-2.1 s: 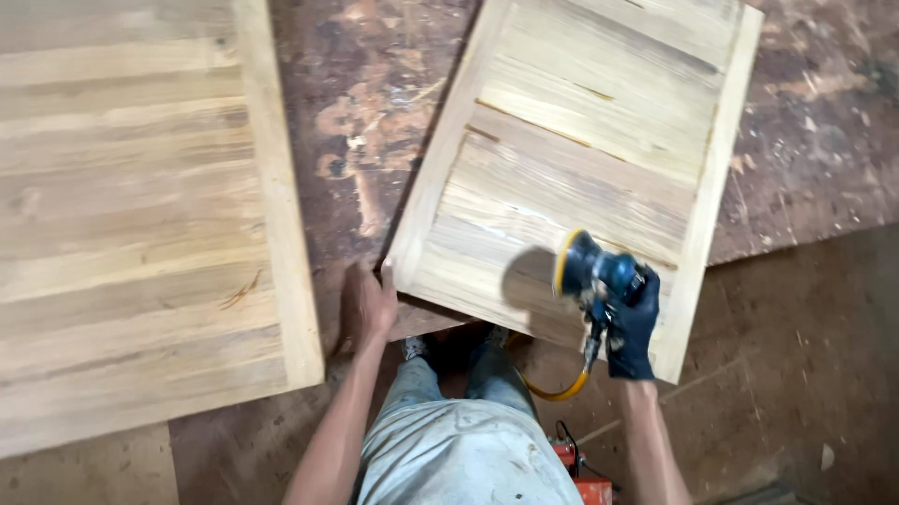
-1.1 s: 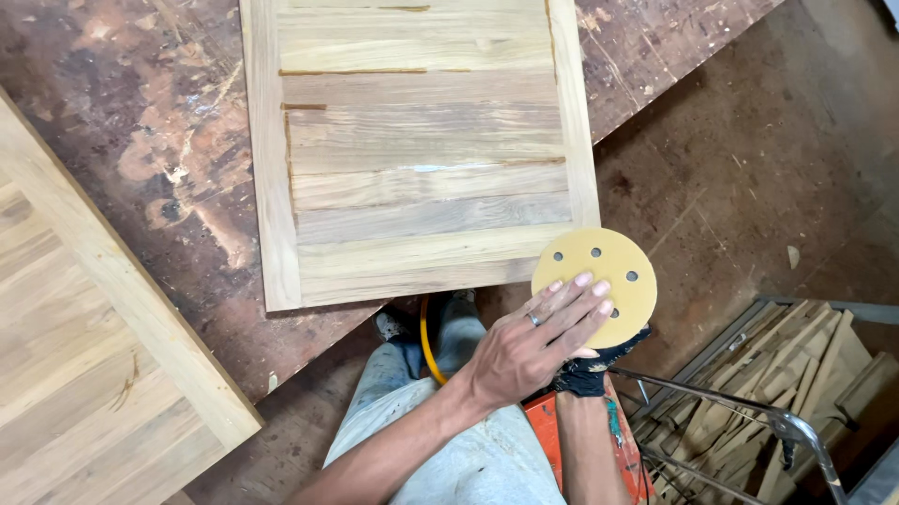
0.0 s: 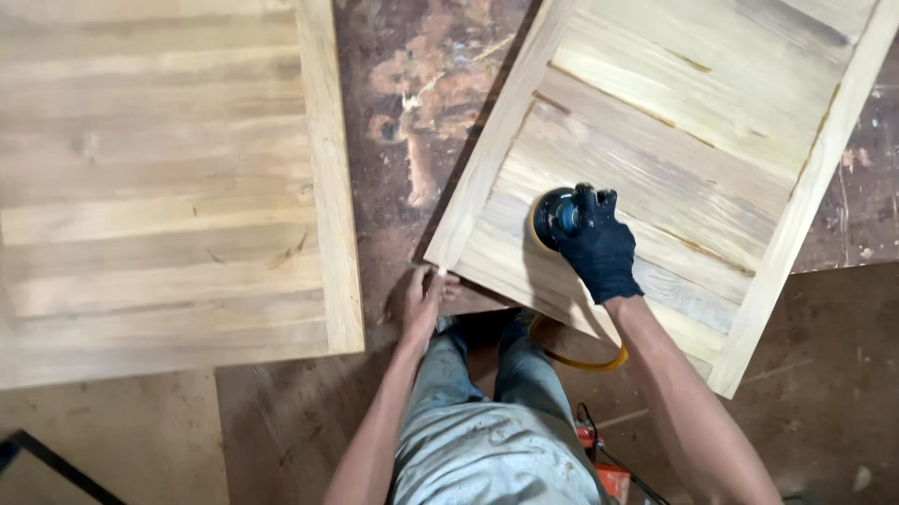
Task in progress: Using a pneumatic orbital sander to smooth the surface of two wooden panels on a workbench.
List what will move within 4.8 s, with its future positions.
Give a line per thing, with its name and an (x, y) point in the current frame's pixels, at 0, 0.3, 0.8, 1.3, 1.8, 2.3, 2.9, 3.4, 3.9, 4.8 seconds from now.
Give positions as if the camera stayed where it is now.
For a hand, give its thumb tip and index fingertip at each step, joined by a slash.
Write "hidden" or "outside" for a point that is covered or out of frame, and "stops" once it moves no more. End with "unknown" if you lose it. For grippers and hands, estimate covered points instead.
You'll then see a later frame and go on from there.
blue pneumatic orbital sander with yellow hose: (559, 219) (522, 195) (521, 155) (510, 160) (492, 159) (475, 161) (479, 187) (513, 153) (479, 178) (542, 172)
left hand: (446, 267)/(445, 266) (443, 261)/(444, 253) (440, 276)/(432, 251) stops
right hand: (551, 225)/(576, 187) (523, 210)/(529, 168) (510, 170)/(527, 124) (504, 170)/(517, 128) (485, 175)/(494, 127) (467, 182)/(474, 137) (470, 203)/(485, 160) (495, 164)/(516, 119) (461, 191)/(477, 147) (532, 177)/(559, 139)

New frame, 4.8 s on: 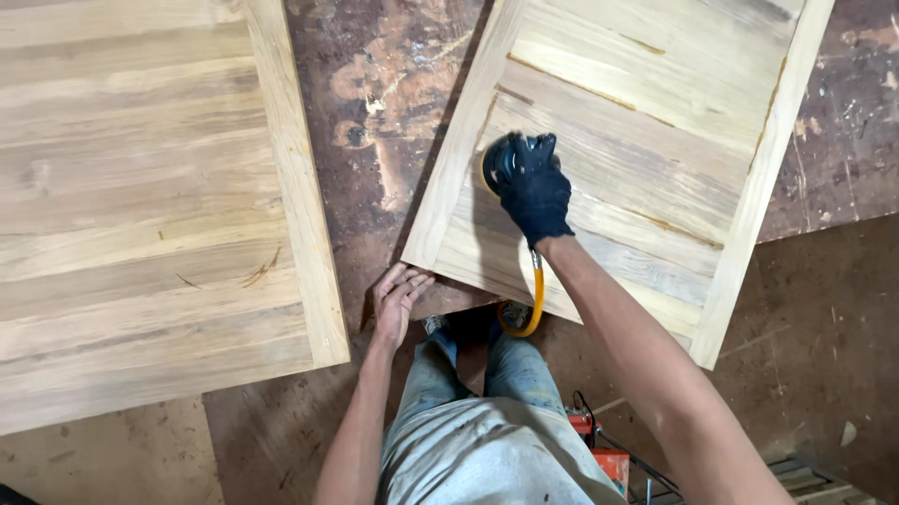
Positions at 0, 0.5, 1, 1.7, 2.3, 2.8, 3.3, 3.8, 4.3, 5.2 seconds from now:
blue pneumatic orbital sander with yellow hose: (508, 166) (453, 212) (541, 178) (529, 168) (562, 182) (567, 178) (570, 201) (536, 226) (568, 240) (578, 253)
right hand: (499, 172)/(522, 132) (440, 220)/(454, 181) (528, 188)/(556, 147) (510, 175)/(537, 139) (536, 200)/(560, 163) (545, 191)/(578, 156) (550, 213)/(582, 176) (517, 236)/(542, 199) (555, 254)/(578, 221) (569, 260)/(590, 224)

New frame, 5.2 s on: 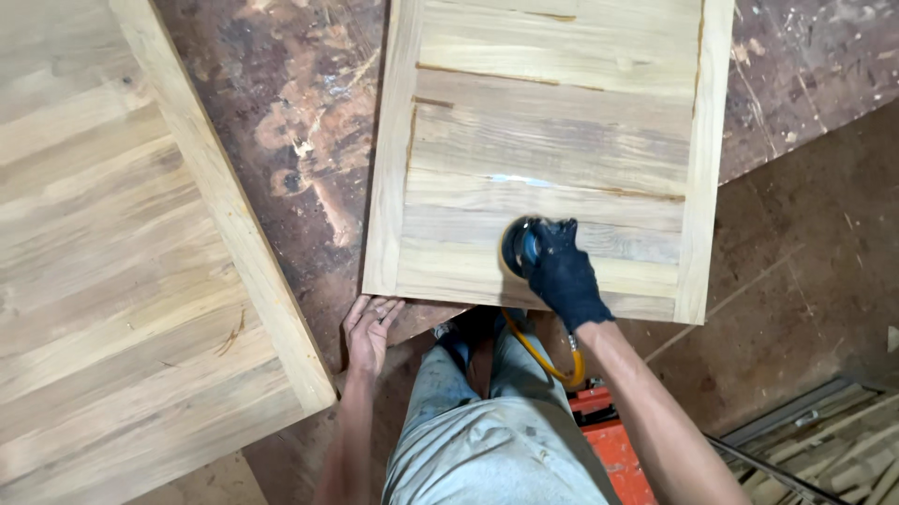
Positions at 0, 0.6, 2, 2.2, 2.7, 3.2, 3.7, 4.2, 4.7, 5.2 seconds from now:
blue pneumatic orbital sander with yellow hose: (530, 247) (476, 231) (568, 240) (556, 240) (520, 241) (584, 244) (561, 242) (586, 249) (610, 249) (586, 243)
right hand: (522, 256)/(534, 215) (471, 248)/(476, 204) (551, 248)/(574, 208) (542, 252)/(561, 212) (507, 243)/(542, 215) (564, 252)/(596, 222) (548, 249)/(578, 217) (568, 254)/(586, 246) (596, 253)/(626, 219) (574, 256)/(599, 214)

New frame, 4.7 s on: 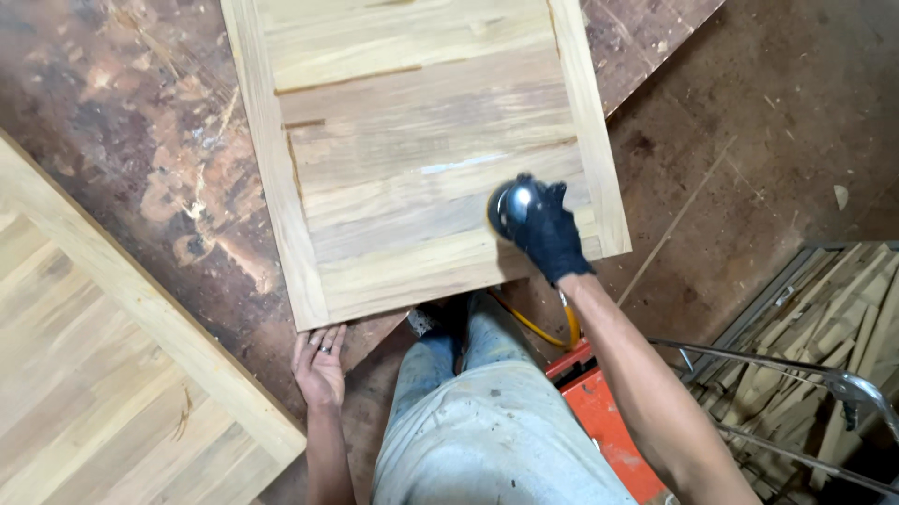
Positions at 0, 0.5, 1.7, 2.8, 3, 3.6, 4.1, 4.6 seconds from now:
blue pneumatic orbital sander with yellow hose: (515, 209) (491, 211) (518, 203) (562, 113) (561, 115) (567, 142) (582, 154) (582, 170)
left hand: (319, 337)/(315, 333) (319, 339)/(313, 339) (318, 318)/(319, 317) (483, 268)/(459, 281) (481, 266)/(456, 279) (487, 264)/(463, 277) (518, 269)/(509, 288) (530, 263)/(518, 274)
right hand: (504, 218)/(520, 176) (484, 228)/(493, 180) (511, 226)/(517, 193) (565, 129)/(559, 85) (562, 127)/(561, 83) (565, 162)/(558, 126) (576, 167)/(570, 125) (577, 183)/(573, 139)

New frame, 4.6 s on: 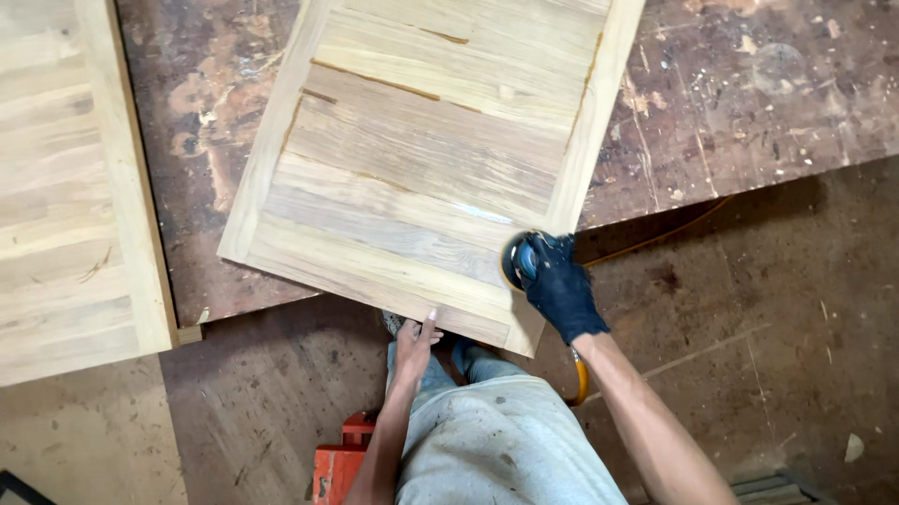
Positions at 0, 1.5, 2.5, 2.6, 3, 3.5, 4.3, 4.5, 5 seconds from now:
blue pneumatic orbital sander with yellow hose: (528, 261) (455, 205) (428, 175) (432, 174) (441, 172) (453, 188) (488, 186) (504, 190) (490, 191)
left hand: (433, 314)/(429, 318) (243, 205)/(243, 209) (246, 202)/(244, 218) stops
right hand: (518, 270)/(535, 230) (485, 201)/(485, 189) (413, 183)/(444, 150) (416, 179)/(449, 148) (426, 176)/(459, 145) (437, 191)/(469, 164) (473, 184)/(511, 160) (487, 188)/(526, 167) (472, 192)/(512, 173)

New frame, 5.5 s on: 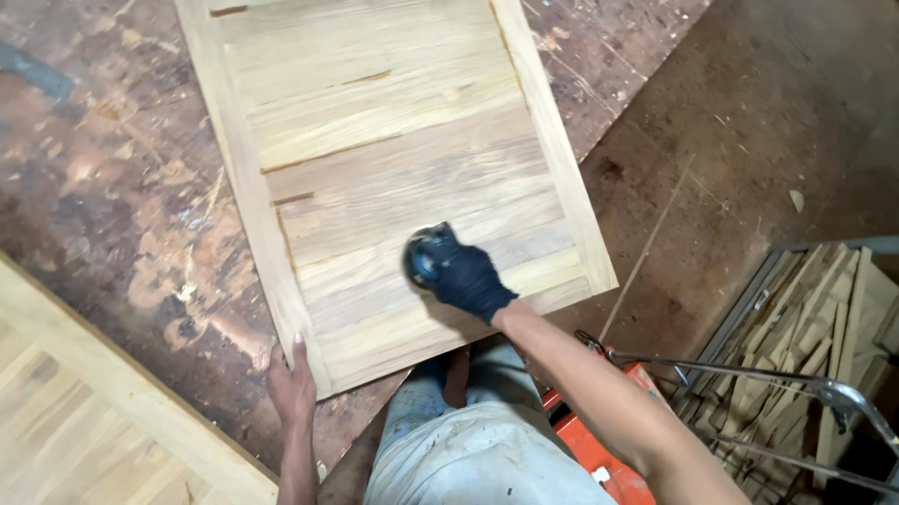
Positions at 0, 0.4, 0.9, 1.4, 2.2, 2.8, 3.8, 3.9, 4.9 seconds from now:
blue pneumatic orbital sander with yellow hose: (430, 257) (512, 180) (505, 170) (496, 223) (540, 207) (513, 189) (473, 189) (477, 184) (515, 158)
left hand: (295, 336)/(299, 343) (294, 335)/(300, 342) (296, 333)/(297, 344) (298, 334)/(291, 347) (313, 335)/(281, 355) (445, 262)/(410, 243) (469, 157)/(473, 181) (473, 148)/(478, 171) (516, 125)/(511, 152)
right hand: (425, 271)/(420, 234) (492, 193)/(514, 159) (489, 179)/(521, 139) (494, 243)/(491, 208) (541, 226)/(539, 181) (515, 212)/(513, 165) (586, 226)/(602, 203) (578, 235)/(587, 218) (572, 231)/(574, 226)

